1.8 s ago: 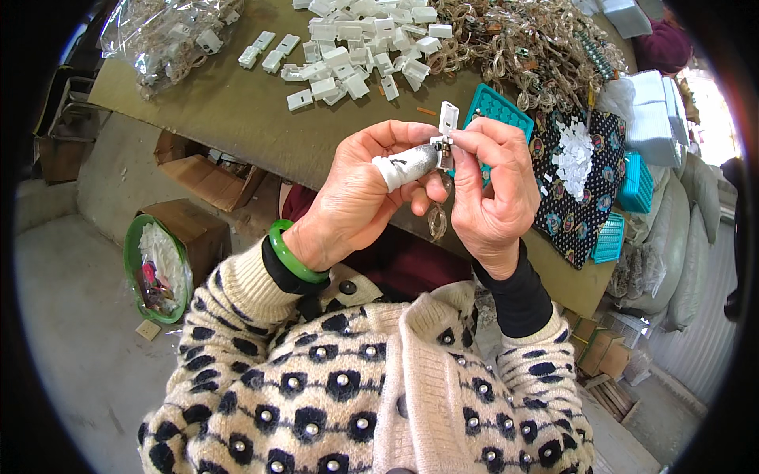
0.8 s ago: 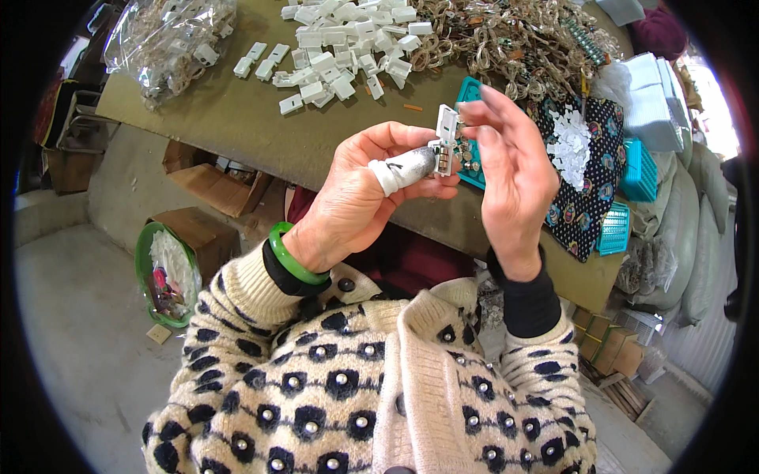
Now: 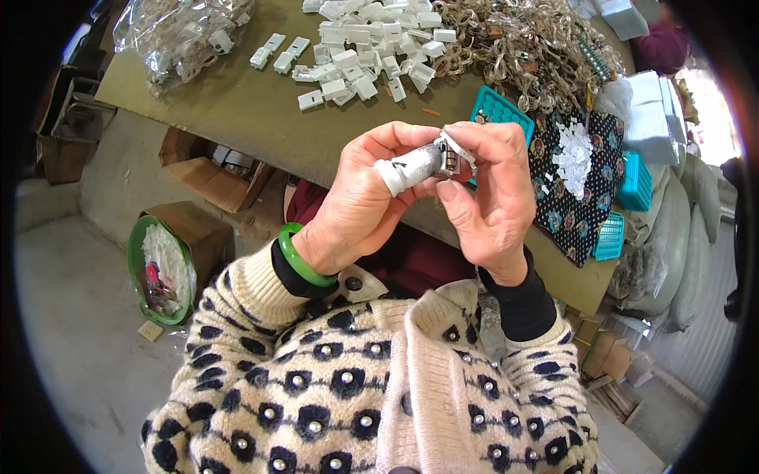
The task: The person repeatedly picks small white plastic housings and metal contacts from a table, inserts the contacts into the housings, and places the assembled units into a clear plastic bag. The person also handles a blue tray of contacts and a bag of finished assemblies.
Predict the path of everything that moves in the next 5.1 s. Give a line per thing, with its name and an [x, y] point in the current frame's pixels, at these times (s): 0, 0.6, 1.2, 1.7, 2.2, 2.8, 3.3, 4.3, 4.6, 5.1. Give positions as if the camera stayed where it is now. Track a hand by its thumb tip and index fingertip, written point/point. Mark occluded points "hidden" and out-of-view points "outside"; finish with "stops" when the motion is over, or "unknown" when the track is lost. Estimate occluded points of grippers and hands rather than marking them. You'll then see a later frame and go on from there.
white hinged plastic housing: [451, 153] [438, 166] [454, 162] [458, 178] [452, 173] [444, 178] [457, 178] hidden hidden hidden
coiled wire with metal contact: hidden hidden hidden hidden hidden hidden hidden [421, 211] [423, 212] [434, 197]
coiled wire with metal contact: hidden hidden hidden hidden hidden hidden hidden [454, 63] [485, 45] [497, 62]
small white plastic tab: hidden hidden [545, 175] [504, 181] [465, 173] [453, 179] hidden hidden hidden hidden
left hand: [427, 158]/[437, 140] [414, 149]/[425, 143] [429, 163]/[447, 139] [442, 169]/[456, 153] [435, 158]/[450, 153] [431, 168]/[438, 161] [446, 169]/[450, 162] [431, 152]/[441, 143] [432, 155]/[440, 143] [425, 139]/[432, 138]
right hand: [454, 168]/[454, 141] [432, 184]/[446, 147] [546, 178]/[549, 174] [509, 180]/[512, 175] [474, 173]/[473, 165] [462, 185]/[466, 177] [470, 180]/[473, 174] [461, 55]/[466, 57] [503, 35]/[505, 36] [519, 49]/[517, 48]

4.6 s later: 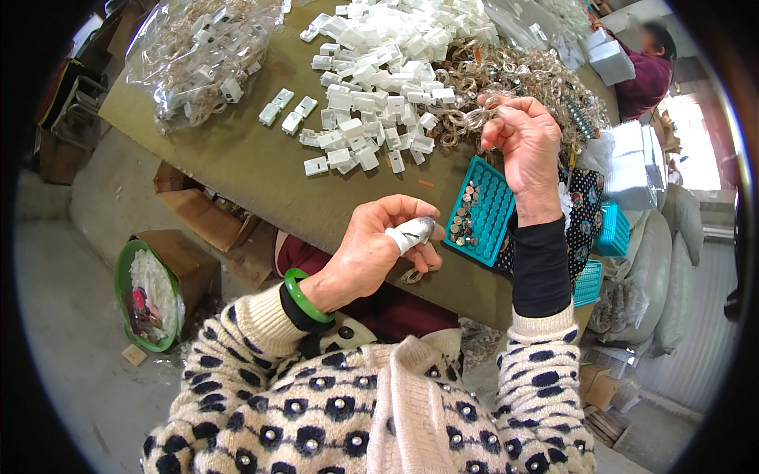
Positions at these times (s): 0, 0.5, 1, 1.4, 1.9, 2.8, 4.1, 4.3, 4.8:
white hinged plastic housing: [326, 162] [326, 162] [326, 162] [326, 162] [326, 162] [326, 162] [328, 173] [357, 182] [386, 200]
coiled wire with metal contact: [414, 275] [424, 262] [434, 235] hidden hidden hidden hidden hidden hidden
coiled wire with metal contact: [479, 116] [489, 135] [471, 220] [464, 245] [454, 267] [453, 261] [443, 271] [426, 263] [431, 272]
left hand: [425, 224]/[432, 212] [419, 210]/[425, 207] [429, 196]/[440, 189] [436, 219]/[440, 207] [426, 231]/[429, 227] [395, 237]/[399, 230] [315, 172]/[319, 164] [336, 182]/[347, 174] [385, 201]/[388, 159]
right hand: [497, 106]/[499, 108] [510, 123]/[509, 122] [505, 197]/[494, 194] [452, 222]/[459, 202] [442, 240]/[446, 230] [430, 246]/[429, 242] [431, 222]/[427, 212] [416, 209]/[414, 199] [432, 218]/[434, 206]

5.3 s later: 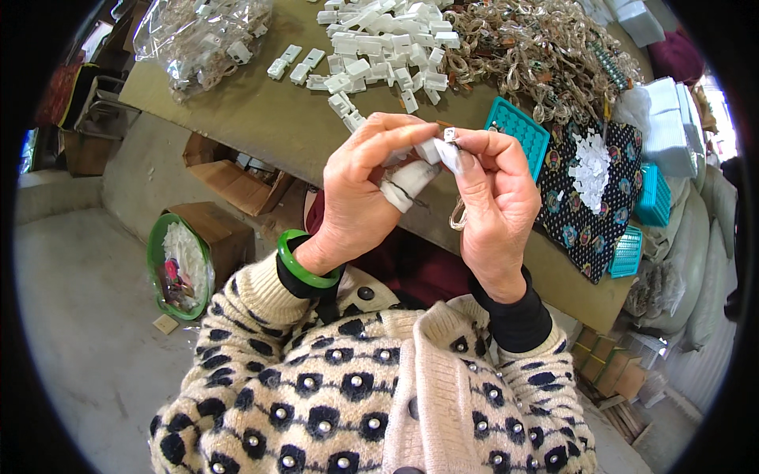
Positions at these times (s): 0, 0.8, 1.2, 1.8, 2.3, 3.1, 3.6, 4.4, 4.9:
white hinged plastic housing: hidden [412, 160] [404, 166] [388, 162] [388, 164] hidden hidden hidden [414, 159]
white hinged plastic housing: [436, 152] [447, 143] [445, 151] [428, 144] [430, 143] [424, 137] [433, 143] [415, 168] [444, 145]
coiled wire with metal contact: hidden [415, 202] [416, 210] hidden hidden hidden [416, 209] [409, 230] [421, 210]
coiled wire with metal contact: [458, 214] [478, 224] [473, 230] [442, 221] [436, 218] [427, 214] [445, 198] [424, 215] [438, 203]
silver button cell: hidden hidden hidden hidden hidden hidden hidden [495, 129] [507, 140]
left hand: [429, 165]/[434, 126] [419, 166]/[432, 131] [420, 178]/[432, 142] [417, 177]/[420, 139] [427, 163]/[414, 139] [409, 144]/[427, 128] [408, 155]/[429, 135] [415, 180]/[417, 171] [433, 165]/[444, 141]
right hand: [462, 154]/[463, 138] [469, 169]/[471, 162] [467, 177]/[467, 169] [450, 179]/[446, 172] [452, 180]/[443, 171] [448, 178]/[453, 176] [506, 128]/[509, 122] [501, 131]/[498, 123] [511, 146]/[513, 143]

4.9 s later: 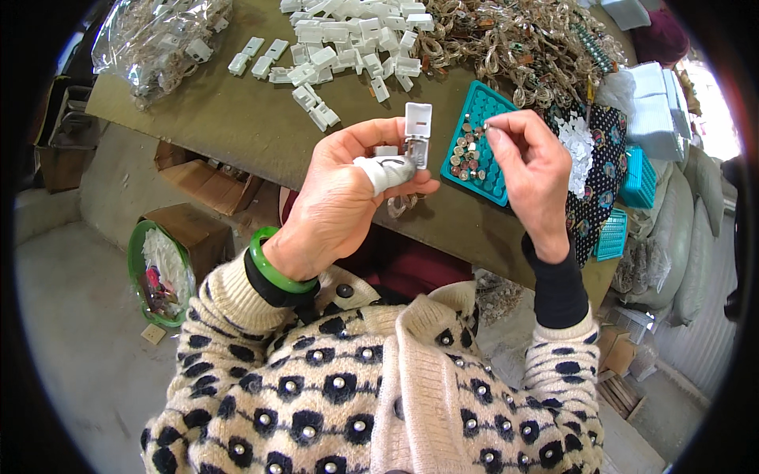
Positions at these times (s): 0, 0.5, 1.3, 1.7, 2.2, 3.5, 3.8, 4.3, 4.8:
white hinged plastic housing: [385, 152] [410, 166] hidden hidden hidden hidden hidden hidden hidden
white hinged plastic housing: [417, 136] [451, 148] [425, 156] [435, 136] [434, 132] [445, 148] [430, 132] [430, 145] [438, 158]
coiled wire with metal contact: [396, 206] [396, 215] [397, 229] [402, 212] [401, 212] [412, 226] [410, 217] [398, 217] hidden
coiled wire with metal contact: [414, 198] [416, 206] [419, 218] [429, 201] [428, 197] [446, 205] [442, 204] stops
silver button cell: [486, 126] [447, 159] [441, 159] [437, 159] [439, 159] hidden hidden [426, 172] [439, 175]
silver button cell: hidden hidden hidden [463, 121] [473, 123] [440, 160] [435, 159] [428, 159] [438, 162]
left hand: [406, 158]/[418, 131] [448, 174]/[447, 143] [419, 168]/[418, 152] [413, 147]/[434, 128] [411, 145]/[431, 121] [417, 161]/[432, 142] [402, 149]/[418, 129] [398, 155]/[417, 139] [413, 167]/[420, 146]
right hand: [491, 132]/[492, 129] [460, 173]/[457, 151] [486, 131]/[484, 116] [474, 124]/[466, 113] [478, 130]/[475, 120] [452, 176]/[447, 155] [430, 194]/[425, 161] [447, 129]/[443, 103] [454, 146]/[457, 138]

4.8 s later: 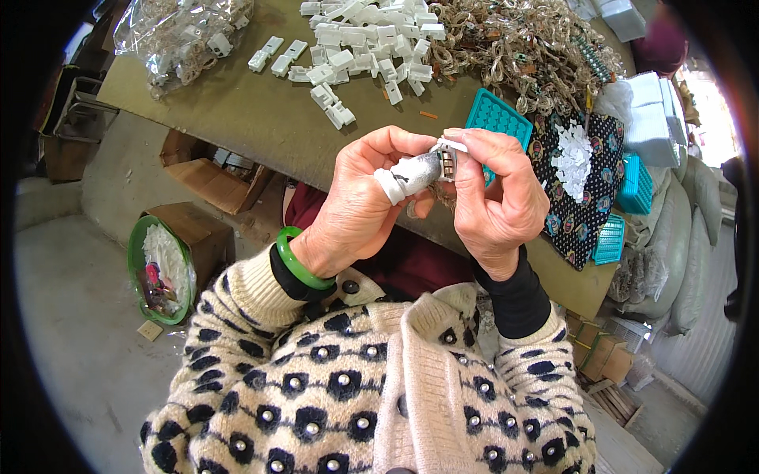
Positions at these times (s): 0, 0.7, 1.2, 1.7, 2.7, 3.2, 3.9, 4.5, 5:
white hinged plastic housing: [447, 156] [460, 168] [455, 173] [548, 174] [551, 177] [569, 179] [490, 184] hidden hidden
coiled wire with metal contact: hidden hidden hidden hidden hidden [526, 225] [457, 239] [238, 203] [232, 101]
coiled wire with metal contact: [446, 197] [464, 210] hidden hidden [534, 192] [574, 194] [458, 134] [380, 140] [408, 207]
left hand: [425, 163]/[431, 145] [436, 162]/[443, 150] [448, 177]/[451, 154] [553, 187]/[549, 165] [552, 174]/[552, 163] [567, 173]/[570, 160] [506, 187]/[500, 179] [225, 160]/[220, 149] [287, 121]/[297, 100]
right hand: [462, 146]/[466, 138] [498, 149]/[501, 137] [472, 173]/[472, 170] [557, 182]/[547, 180] [557, 192]/[549, 198] [589, 197]/[581, 197] [526, 185]/[520, 161] [472, 166]/[458, 141] [469, 162]/[451, 149]

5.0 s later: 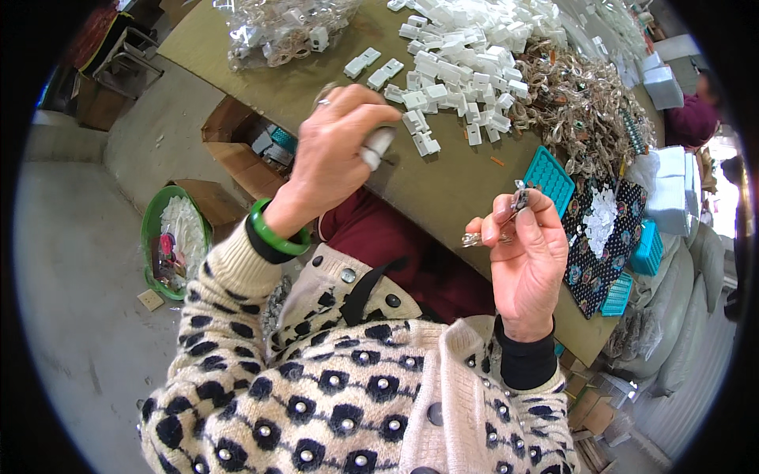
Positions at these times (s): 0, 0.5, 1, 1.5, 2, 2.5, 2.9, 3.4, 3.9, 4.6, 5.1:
white hinged plastic housing: hidden hidden [478, 182] [478, 192] [471, 189] [463, 188] [461, 184] hidden hidden hidden hidden
white hinged plastic housing: [421, 133] [433, 122] [507, 182] [513, 186] [504, 178] [501, 180] [498, 171] [497, 178] [499, 182] [522, 242] [532, 240]
coiled wire with metal contact: [324, 97] [392, 151] [472, 224] [471, 231] [474, 227] hidden hidden hidden hidden hidden hidden
coiled wire with metal contact: [477, 238] [485, 251] [515, 241] [517, 249] [513, 252] [510, 249] [519, 235] [529, 236] [517, 260] [501, 290] [521, 279]
left hand: [371, 132]/[389, 116] [410, 119]/[425, 101] [493, 189]/[501, 173] [492, 200]/[502, 178] [482, 197]/[495, 168] [489, 205]/[492, 176] [493, 199]/[490, 170] [491, 187]/[492, 175] [495, 191]/[496, 167] [516, 249]/[516, 238] [530, 247]/[526, 238]
right hand: [534, 211]/[521, 197] [521, 211]/[509, 200] [533, 195]/[529, 182] [530, 211]/[530, 200] [525, 214]/[524, 209] [511, 208]/[509, 202] [504, 215]/[511, 204] [511, 206]/[519, 205] [507, 218]/[508, 211] [570, 231]/[576, 230] [586, 234]/[584, 228]

